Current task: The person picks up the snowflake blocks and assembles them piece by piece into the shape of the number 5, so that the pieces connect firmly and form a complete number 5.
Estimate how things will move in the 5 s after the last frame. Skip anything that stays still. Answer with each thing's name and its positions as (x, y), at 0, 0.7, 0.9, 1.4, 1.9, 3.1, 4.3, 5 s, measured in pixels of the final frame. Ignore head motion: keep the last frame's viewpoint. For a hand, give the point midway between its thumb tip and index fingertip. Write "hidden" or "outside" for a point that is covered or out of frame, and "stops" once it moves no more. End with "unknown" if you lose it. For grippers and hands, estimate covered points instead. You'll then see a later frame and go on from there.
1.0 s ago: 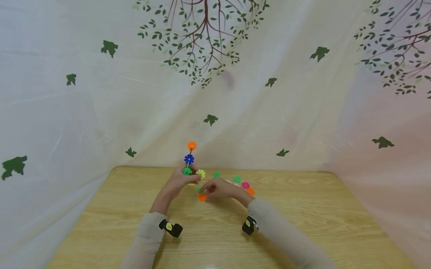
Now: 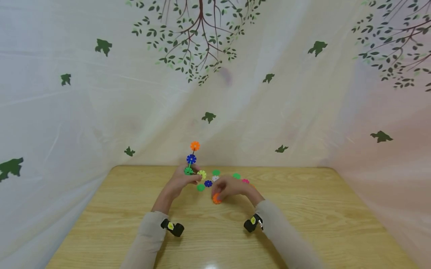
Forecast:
orange snowflake block: (216, 199) (216, 176) (216, 175) (215, 175) (213, 176) stops
orange snowflake block: (251, 189) (251, 189) (251, 189) (251, 189) (251, 189) (251, 189) (228, 175) (222, 176)
right hand: (215, 197) (217, 177) (217, 177) (216, 174) (215, 176) (247, 185) (228, 173) (223, 174)

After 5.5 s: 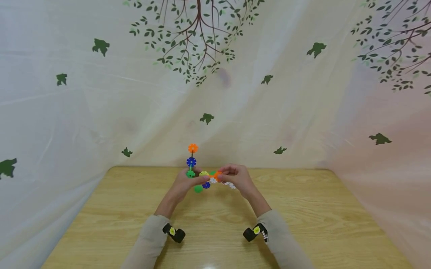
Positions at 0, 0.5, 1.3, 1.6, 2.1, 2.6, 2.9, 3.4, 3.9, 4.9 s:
multicolored snowflake block assembly: (191, 173) (191, 173) (189, 168) (194, 160) (198, 158) stops
orange snowflake block: (210, 176) (209, 176) (208, 177) (208, 174) (205, 177) (200, 175) hidden hidden hidden hidden
orange snowflake block: (218, 176) (216, 176) (215, 180) (213, 180) (208, 183) (199, 182) (196, 182) (195, 185) (198, 182) (199, 183)
pink snowflake block: (243, 184) (243, 184) (243, 184) (243, 184) (243, 184) (243, 184) (243, 184) (243, 184) (242, 183) (212, 179)
left hand: (207, 175) (207, 176) (205, 170) (205, 166) (207, 166) (200, 162) stops
right hand: (219, 174) (217, 174) (217, 178) (215, 179) (210, 182) (210, 182) (224, 181) (242, 184) (243, 184) (213, 180)

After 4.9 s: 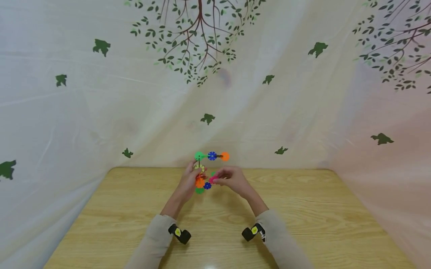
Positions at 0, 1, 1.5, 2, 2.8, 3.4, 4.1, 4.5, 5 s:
pink snowflake block: (213, 179) (210, 182) (206, 183) stops
right hand: (214, 180) (209, 183) (206, 184) (205, 184) (208, 183) (222, 179) (238, 186) stops

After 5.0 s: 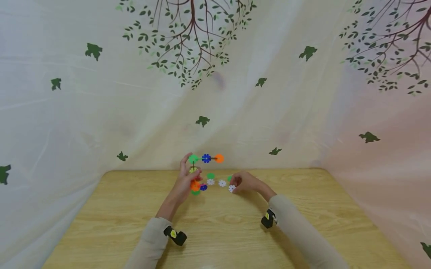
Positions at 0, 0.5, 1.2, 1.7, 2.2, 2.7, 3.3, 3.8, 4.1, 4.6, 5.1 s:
white snowflake block: (232, 188) (229, 192) (211, 182) (207, 185) stops
right hand: (233, 189) (229, 190) (211, 180) (208, 182) (206, 183) stops

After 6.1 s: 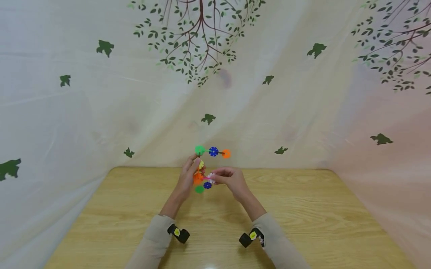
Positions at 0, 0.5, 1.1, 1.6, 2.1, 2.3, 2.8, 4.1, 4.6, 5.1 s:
green snowflake block: hidden hidden hidden (236, 178) (235, 177) (235, 177) (237, 180) (222, 173) stops
left hand: (202, 157) (215, 178) (211, 173) (210, 177) (209, 179) (209, 180) (208, 179) (209, 177) (209, 175) (212, 177)
right hand: (213, 175) (216, 174) (216, 170) (231, 171) (236, 177) (236, 178) (237, 180) (223, 173) stops

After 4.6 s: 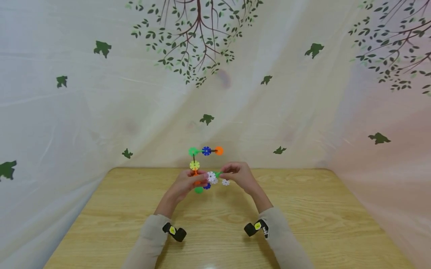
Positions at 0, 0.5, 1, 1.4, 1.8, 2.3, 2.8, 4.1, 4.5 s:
multicolored snowflake block assembly: (193, 152) (194, 154) (191, 153) (191, 152) (189, 151) (186, 150) (185, 149) (185, 155) (186, 160)
orange snowflake block: (197, 183) (198, 177) (198, 175) (198, 175) (196, 173) (194, 172) (194, 171) (196, 179) (203, 185)
white snowflake block: (211, 177) (212, 175) (213, 175) (212, 174) (210, 171) (209, 169) (208, 168) (207, 172) (213, 175)
left hand: (208, 175) (211, 178) (211, 175) (210, 175) (209, 173) (208, 170) (208, 169) (192, 156) (195, 164)

